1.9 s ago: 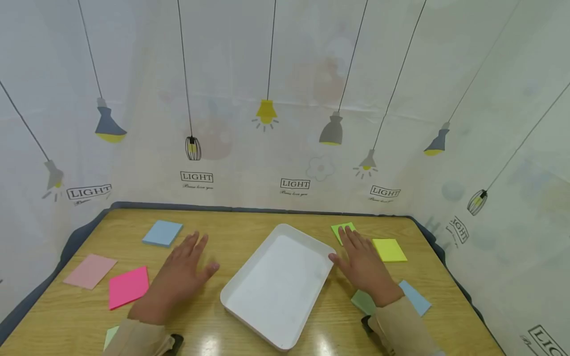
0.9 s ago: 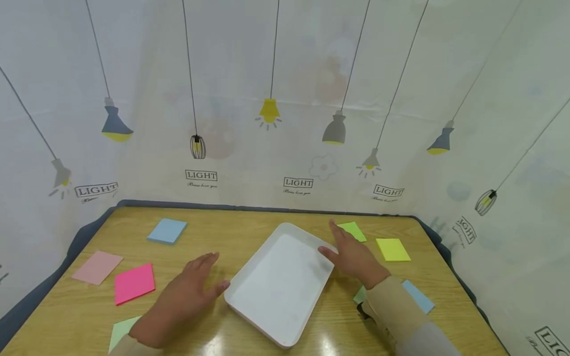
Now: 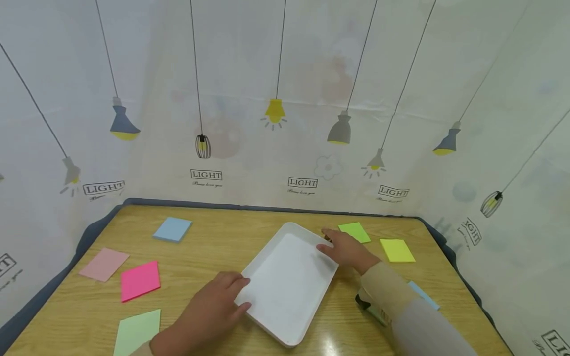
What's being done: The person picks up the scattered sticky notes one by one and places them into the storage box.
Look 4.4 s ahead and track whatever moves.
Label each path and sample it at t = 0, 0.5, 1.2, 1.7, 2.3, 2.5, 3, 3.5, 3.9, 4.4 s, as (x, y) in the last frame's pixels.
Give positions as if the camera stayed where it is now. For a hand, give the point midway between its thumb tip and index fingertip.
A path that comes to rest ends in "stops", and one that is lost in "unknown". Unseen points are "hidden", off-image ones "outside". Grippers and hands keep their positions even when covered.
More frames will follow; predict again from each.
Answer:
white rectangular plastic tray: (286, 282) (286, 282) (282, 279) (282, 277) (280, 276) (279, 277) (278, 275) (279, 268) (281, 265) (285, 262)
left hand: (252, 287) (250, 314) (240, 295) (237, 288) (230, 278) (229, 277) (228, 269) (230, 261) (234, 255) (238, 249)
right hand: (318, 234) (316, 234) (314, 236) (317, 241) (319, 248) (321, 251) (321, 255) (326, 257) (329, 256) (330, 253)

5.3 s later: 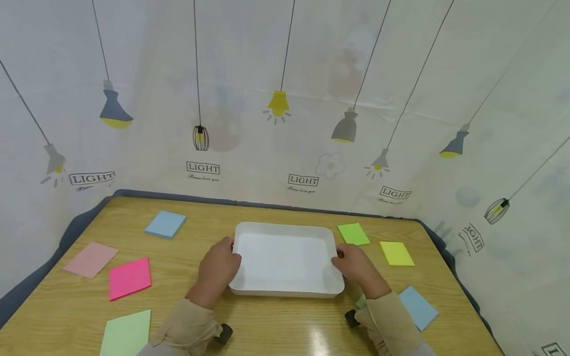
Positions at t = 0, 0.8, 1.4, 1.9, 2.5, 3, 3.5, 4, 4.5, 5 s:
right hand: (332, 256) (332, 254) (332, 253) (332, 246) (354, 244) (360, 258) (366, 279) (364, 289) stops

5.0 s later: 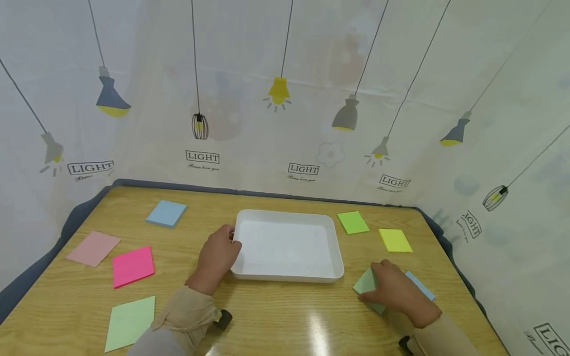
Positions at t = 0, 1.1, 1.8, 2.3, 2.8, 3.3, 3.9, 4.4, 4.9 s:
pale green sticky note pad: (373, 290) (374, 291) (372, 283) (365, 253) (342, 230) (317, 221) (292, 215) (271, 220) (258, 227)
right hand: (362, 277) (364, 275) (365, 263) (364, 236) (347, 216) (323, 207) (300, 202) (280, 208) (269, 214)

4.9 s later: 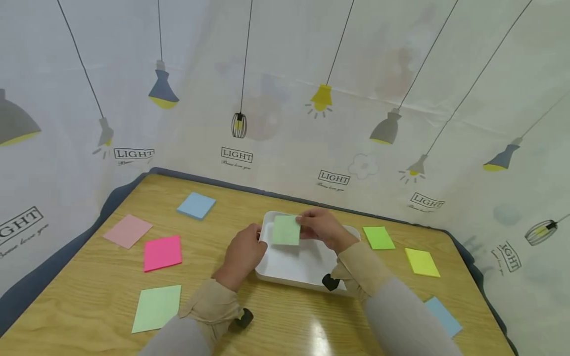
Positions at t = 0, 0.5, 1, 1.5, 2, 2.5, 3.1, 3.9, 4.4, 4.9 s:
pale green sticky note pad: (286, 230) (278, 235) (277, 238) (276, 240) stops
right hand: (296, 218) (288, 223) (287, 226) (288, 233) (288, 234) (288, 234) (293, 228) (350, 233) (397, 251) (435, 266)

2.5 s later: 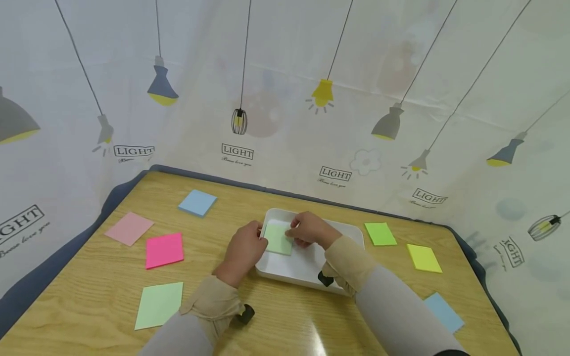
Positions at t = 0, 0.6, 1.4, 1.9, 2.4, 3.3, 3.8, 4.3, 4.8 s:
right hand: (289, 231) (295, 225) (351, 230) (399, 247) (437, 262) (431, 293) (430, 300) (432, 307) (428, 306)

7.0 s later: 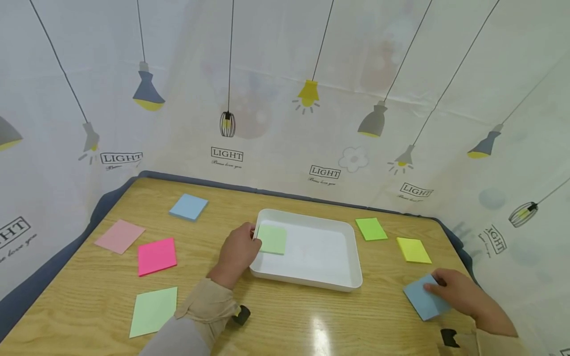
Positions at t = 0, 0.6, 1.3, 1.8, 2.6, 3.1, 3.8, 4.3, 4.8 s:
light blue sticky note pad: (427, 296) (403, 269) (371, 244) (348, 228) (314, 223) (299, 223) (283, 226) (275, 231) (271, 235)
right hand: (424, 281) (403, 256) (373, 233) (352, 219) (322, 214) (307, 216) (293, 219) (286, 224) (282, 229)

